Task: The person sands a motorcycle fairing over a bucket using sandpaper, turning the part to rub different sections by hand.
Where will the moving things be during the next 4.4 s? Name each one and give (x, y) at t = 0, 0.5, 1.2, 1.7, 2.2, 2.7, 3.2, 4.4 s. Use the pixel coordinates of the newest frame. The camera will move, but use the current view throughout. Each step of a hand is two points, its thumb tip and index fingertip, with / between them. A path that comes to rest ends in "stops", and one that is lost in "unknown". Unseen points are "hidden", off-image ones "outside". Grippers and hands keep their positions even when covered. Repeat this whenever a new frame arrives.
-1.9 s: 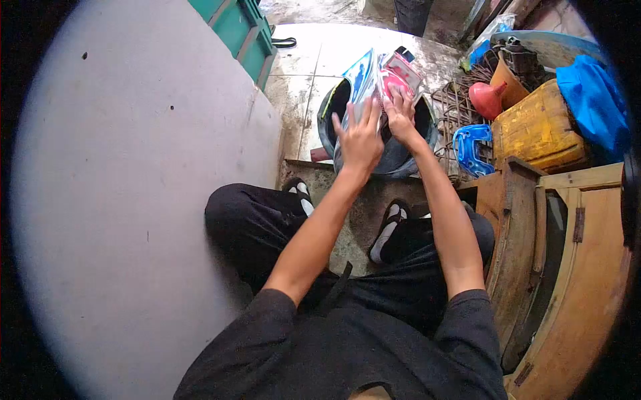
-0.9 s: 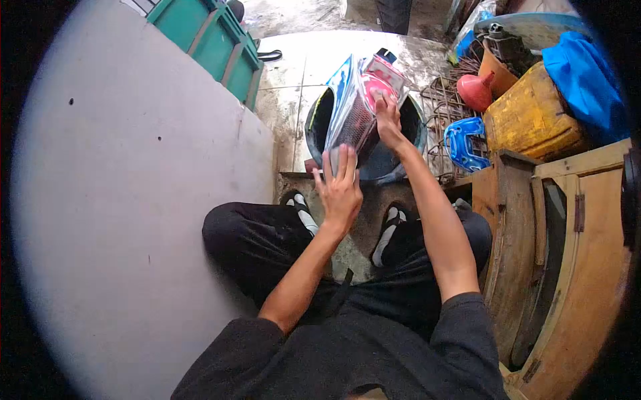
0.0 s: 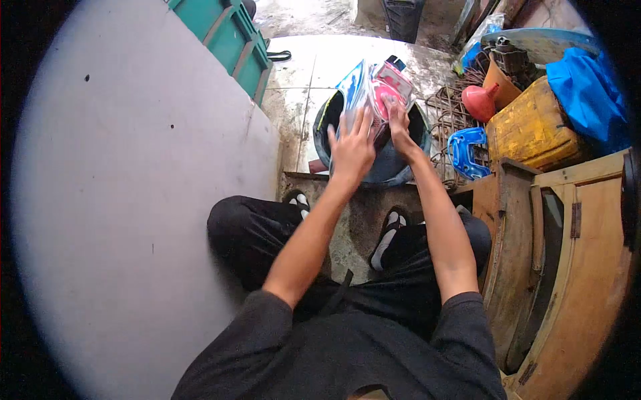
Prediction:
motorcycle fairing with pink and blue decals: (369, 108) (368, 105) (364, 118) (346, 113) (347, 117) (354, 118) (355, 116) (349, 116)
folded piece of sandpaper: hidden hidden (334, 129) (342, 138) (352, 118) (354, 112) (336, 149) (350, 125)
left hand: (372, 132)/(367, 110) (379, 112)/(371, 92) (340, 132)/(337, 130) (344, 141)/(332, 134) (336, 128)/(327, 131) (337, 157)/(335, 163) (330, 160)/(338, 165) (325, 164)/(334, 172)
right hand: (391, 106)/(381, 96) (381, 113)/(381, 96) (381, 105)/(380, 96) (337, 149)/(334, 136) (360, 129)/(357, 114) (354, 127)/(348, 110) (351, 164)/(341, 150) (350, 137)/(353, 121)

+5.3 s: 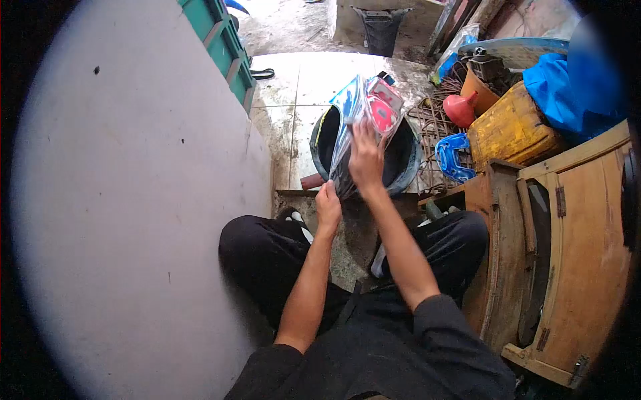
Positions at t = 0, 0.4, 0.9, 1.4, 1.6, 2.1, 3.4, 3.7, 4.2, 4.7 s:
folded piece of sandpaper: (353, 126) (352, 120) (341, 145) (344, 168) (357, 127) (373, 147) (364, 158) (366, 109) (356, 129) (350, 168)
right hand: (356, 138)/(355, 121) (354, 133)/(355, 116) (350, 164)/(349, 144) (352, 185)/(349, 164) (362, 138)/(363, 121) (366, 161)/(371, 150) (361, 170)/(365, 156) (364, 120)/(367, 113) (357, 140)/(360, 129) (348, 182)/(351, 164)

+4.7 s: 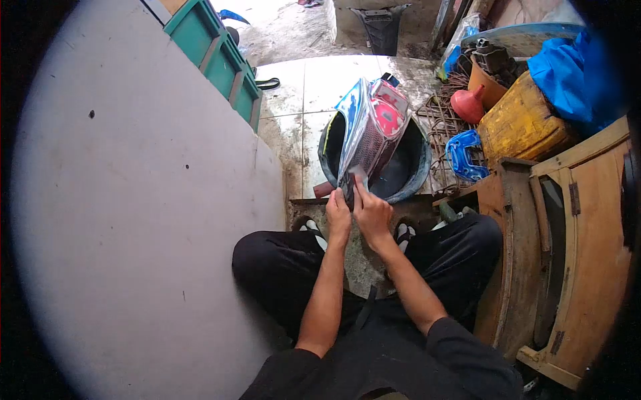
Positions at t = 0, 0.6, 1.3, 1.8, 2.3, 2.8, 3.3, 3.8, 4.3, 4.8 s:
folded piece of sandpaper: (358, 177) (360, 177) (361, 171) (355, 177) (358, 157) (363, 135) (370, 120) (410, 146) hidden hidden
right hand: (357, 191)/(359, 172) (359, 192)/(361, 176) (361, 187)/(361, 171) (353, 190)/(354, 174) (356, 171)/(358, 152) (361, 145)/(365, 135) (371, 129)/(371, 131) (412, 144)/(405, 149) (376, 168)/(379, 167) (375, 165)/(371, 167)

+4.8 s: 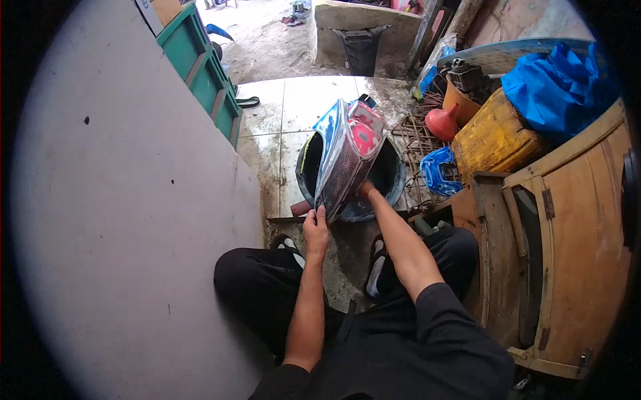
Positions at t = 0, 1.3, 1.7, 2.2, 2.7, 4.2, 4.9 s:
folded piece of sandpaper: hidden (331, 169) (334, 140) (330, 150) (330, 170) (341, 125) (337, 139)
right hand: (351, 184)/(347, 186) (337, 183)/(325, 171) (338, 153)/(331, 139) (334, 163)/(326, 149) (332, 186)/(329, 168) (345, 136)/(344, 122) (337, 151)/(337, 137)

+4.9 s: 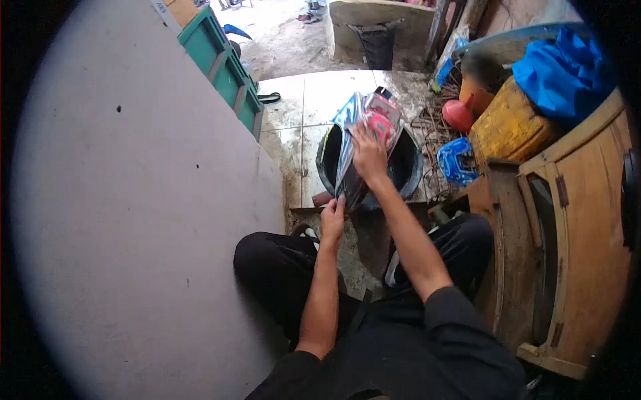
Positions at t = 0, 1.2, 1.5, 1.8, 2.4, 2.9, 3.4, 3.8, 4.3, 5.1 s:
folded piece of sandpaper: (354, 129) (357, 124) (354, 175) (355, 127) (359, 146) (359, 142) (363, 155) (360, 149) (358, 132) (359, 162)
right hand: (354, 141)/(354, 127) (360, 134)/(359, 121) (355, 191)/(356, 173) (357, 136)/(359, 122) (356, 157)/(362, 143) (359, 153)/(365, 137) (355, 169)/(365, 151) (356, 159)/(363, 143) (357, 141)/(364, 128) (357, 179)/(361, 161)

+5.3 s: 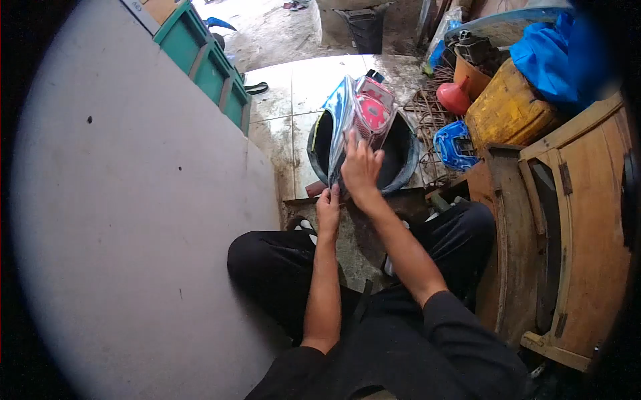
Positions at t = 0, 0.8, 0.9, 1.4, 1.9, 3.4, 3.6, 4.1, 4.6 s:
folded piece of sandpaper: (351, 135) (351, 115) (352, 130) (354, 111) (353, 111) (362, 155) (355, 122) (355, 142) (357, 149)
right hand: (351, 150)/(356, 130) (350, 128)/(354, 113) (350, 144)/(353, 127) (355, 124)/(358, 112) (354, 122)/(358, 109) (359, 168)/(364, 151) (354, 131)/(357, 121) (354, 156)/(357, 139) (356, 161)/(358, 147)

